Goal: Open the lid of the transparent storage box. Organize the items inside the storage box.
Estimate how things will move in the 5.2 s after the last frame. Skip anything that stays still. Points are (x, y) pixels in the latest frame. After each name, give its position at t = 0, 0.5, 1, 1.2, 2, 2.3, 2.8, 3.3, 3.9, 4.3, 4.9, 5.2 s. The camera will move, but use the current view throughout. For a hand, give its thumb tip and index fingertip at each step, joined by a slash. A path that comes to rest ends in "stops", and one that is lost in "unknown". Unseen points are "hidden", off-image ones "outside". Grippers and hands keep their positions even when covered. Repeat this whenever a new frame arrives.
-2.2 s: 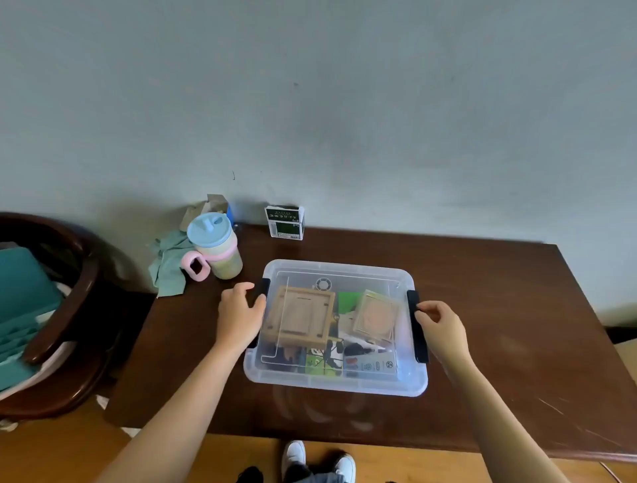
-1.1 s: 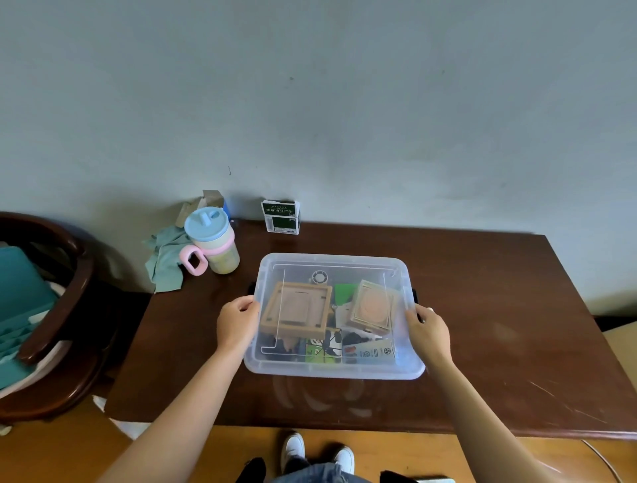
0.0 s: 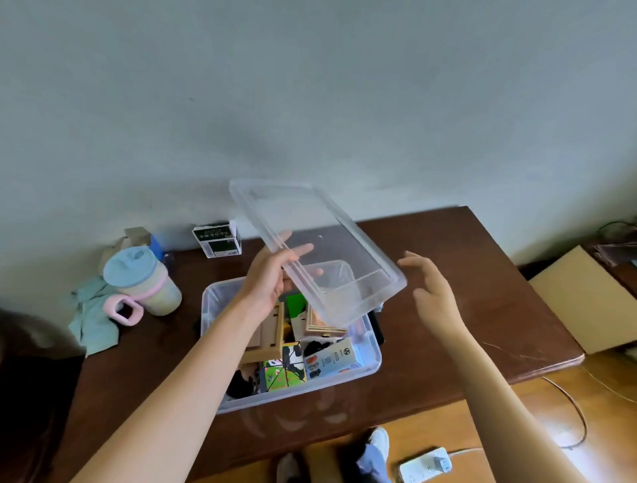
clear plastic lid: (317, 251) (448, 271) (453, 308) (448, 309) stops
pink rose box: (324, 315) (324, 315) (324, 315) (324, 315) (324, 315) (324, 315) (324, 315) (327, 310) (324, 297) (247, 299) (241, 300) (241, 300)
small white-capped bottle: hidden (378, 305) (378, 305) (378, 305) (378, 305) (378, 305) (378, 305) (377, 301) (352, 251) (326, 267) (334, 275) (340, 278)
left hand: (299, 259)/(290, 233) (418, 268)/(413, 260) (421, 330)/(418, 325) (413, 335)/(418, 329) (386, 278)/(399, 277) (266, 295)/(280, 292) (288, 294)/(299, 290) (316, 301)/(309, 277) (328, 315)/(316, 274) (245, 303)/(233, 276) (307, 285)/(307, 295) (314, 304)/(318, 305)
right hand: (420, 297)/(399, 265) (511, 302)/(502, 305) (517, 324)/(503, 324) (509, 323)/(498, 320) (434, 274)/(423, 270) (369, 274)/(356, 273) (387, 305)/(386, 299) (375, 299)/(374, 297) (355, 247)/(355, 248) (322, 267)/(324, 271) (332, 276)/(334, 278) (338, 279)/(340, 280)

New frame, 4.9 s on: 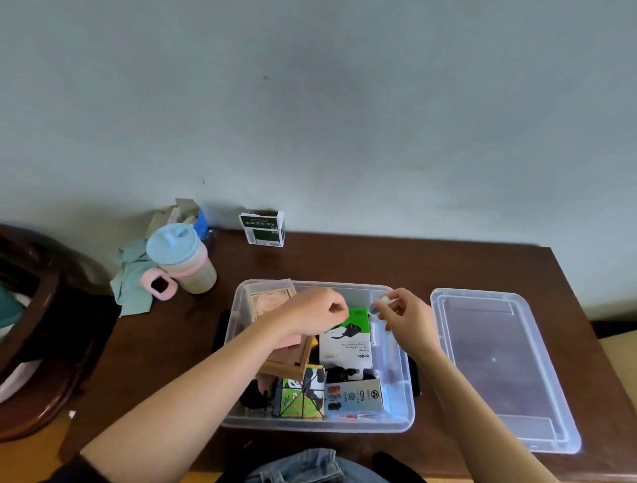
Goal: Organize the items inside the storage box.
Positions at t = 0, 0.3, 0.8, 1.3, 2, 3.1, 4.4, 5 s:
small white-capped bottle: (379, 305) (385, 309) (389, 310) (390, 305) (365, 310) (383, 316) (369, 318) (372, 320)
green and white carton: (345, 339) (345, 339) (363, 339) (365, 321) (269, 381) (234, 355) stops
left hand: (347, 311)/(345, 320) (350, 328)/(353, 329) (361, 344)/(355, 314) (357, 319)/(352, 293) (272, 345)/(271, 334) (350, 342)/(360, 324) (345, 331)/(350, 343) (359, 326)/(363, 334)
right hand: (377, 306)/(379, 309) (383, 310)/(385, 312) (388, 309)/(391, 312) (390, 303)/(390, 308) (363, 310)/(362, 315) (389, 312)/(391, 318) (377, 334)/(371, 324) (357, 342)/(360, 327)

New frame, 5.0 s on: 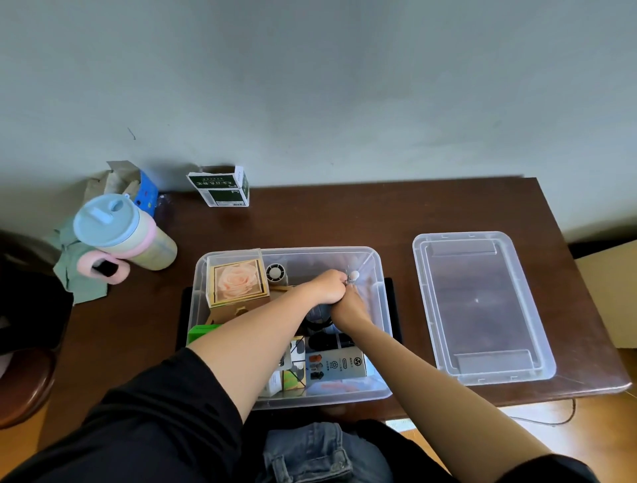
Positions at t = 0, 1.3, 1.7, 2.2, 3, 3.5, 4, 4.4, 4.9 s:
green and white carton: (203, 334) (317, 311) (339, 275) (326, 272) (330, 275) (331, 277) (329, 286) (314, 321) (314, 321)
coiled black cable: (318, 319) (318, 319) (318, 319) (318, 319) (318, 319) (318, 319) (316, 314) (310, 346) (247, 378)
left hand: (338, 285)/(344, 292) (326, 302)/(336, 268) (326, 273)/(332, 265) (299, 265)/(309, 260) (299, 267)/(305, 266) (301, 260)/(306, 264) (316, 264)/(320, 262) (308, 264)/(325, 270) (311, 270)/(326, 276)
right hand: (338, 302)/(340, 285) (319, 287)/(318, 287) (362, 281)/(356, 270) (360, 275)/(359, 281) (329, 316)/(324, 286) (332, 316)/(335, 311) (332, 306)/(325, 309) (331, 328)/(321, 335) (278, 363)/(269, 356)

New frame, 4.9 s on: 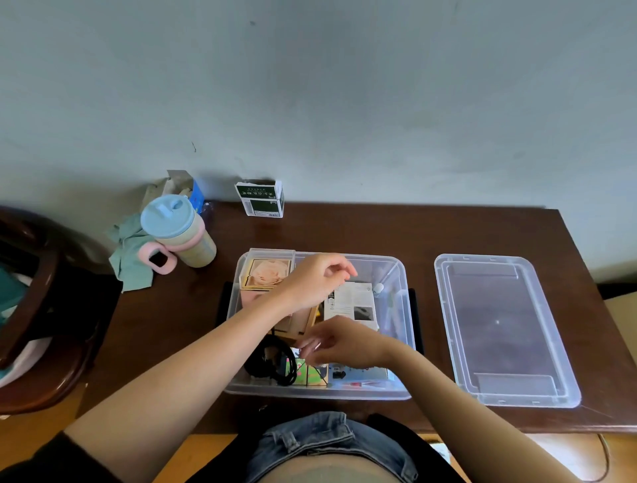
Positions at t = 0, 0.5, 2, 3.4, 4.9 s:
green and white carton: (351, 305) (351, 294) (351, 264) (347, 274) (349, 263)
light blue soft packet: hidden hidden (340, 319) (264, 360) (264, 360)
left hand: (342, 271)/(355, 277) (331, 317)/(338, 310) (338, 260)/(339, 264) (338, 267)/(347, 265) (337, 269)/(347, 268)
right hand: (307, 354)/(298, 348) (358, 320)/(367, 307) (357, 313)/(368, 302) (367, 322)/(367, 312) (357, 305)/(352, 303)

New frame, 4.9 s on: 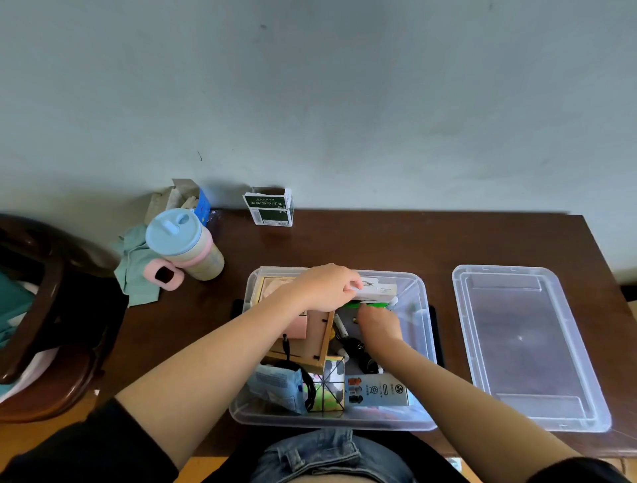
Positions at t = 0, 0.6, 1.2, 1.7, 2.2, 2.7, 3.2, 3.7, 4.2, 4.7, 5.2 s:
black cable bundle with white band: (359, 356) (359, 356) (359, 356) (359, 356) (356, 351) (355, 344) (343, 408) (348, 404) stops
black cable bundle with white tie: hidden hidden (375, 363) (375, 363) (375, 363) (375, 363) (374, 363) (373, 363) (365, 339) (331, 397) (351, 391)
right hand: (372, 321)/(366, 318) (372, 323)/(368, 321) (386, 327)/(380, 326) (385, 327)/(378, 327) (363, 344)/(357, 336) (375, 336)/(374, 333) (353, 403)/(360, 397) (384, 348)/(378, 343) (368, 335)/(370, 326) (346, 383)/(334, 382) (388, 352)/(384, 342)

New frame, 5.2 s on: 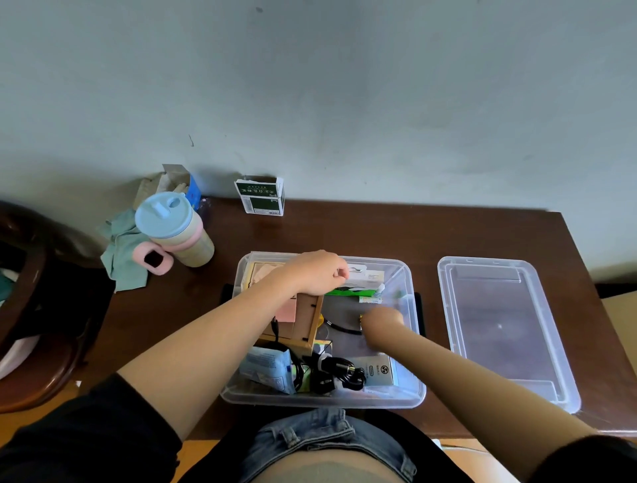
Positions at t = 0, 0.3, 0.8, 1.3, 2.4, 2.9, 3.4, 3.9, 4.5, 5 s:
black cable bundle with white tie: (338, 368) (338, 368) (338, 368) (338, 368) (338, 368) (338, 368) (337, 320) (343, 325) (329, 365) (332, 377)
black and gold battery: (367, 318) (365, 319) hidden hidden (373, 306) stops
left hand: (342, 276)/(346, 279) (341, 276)/(347, 279) (340, 275)/(346, 279) (340, 276)/(345, 279) (340, 275)/(346, 279) (340, 276)/(346, 279) (341, 277)/(346, 279) (337, 276)/(344, 280) (362, 312)/(363, 321) (366, 392)/(364, 334)
right hand: (375, 337)/(371, 328) (371, 343)/(366, 331) (383, 315)/(371, 316) (368, 322)/(361, 311) (366, 323)/(361, 310) (368, 315)/(361, 315) (357, 317)/(346, 305) (332, 330)/(334, 320) (361, 341)/(346, 350) (380, 358)/(375, 344)

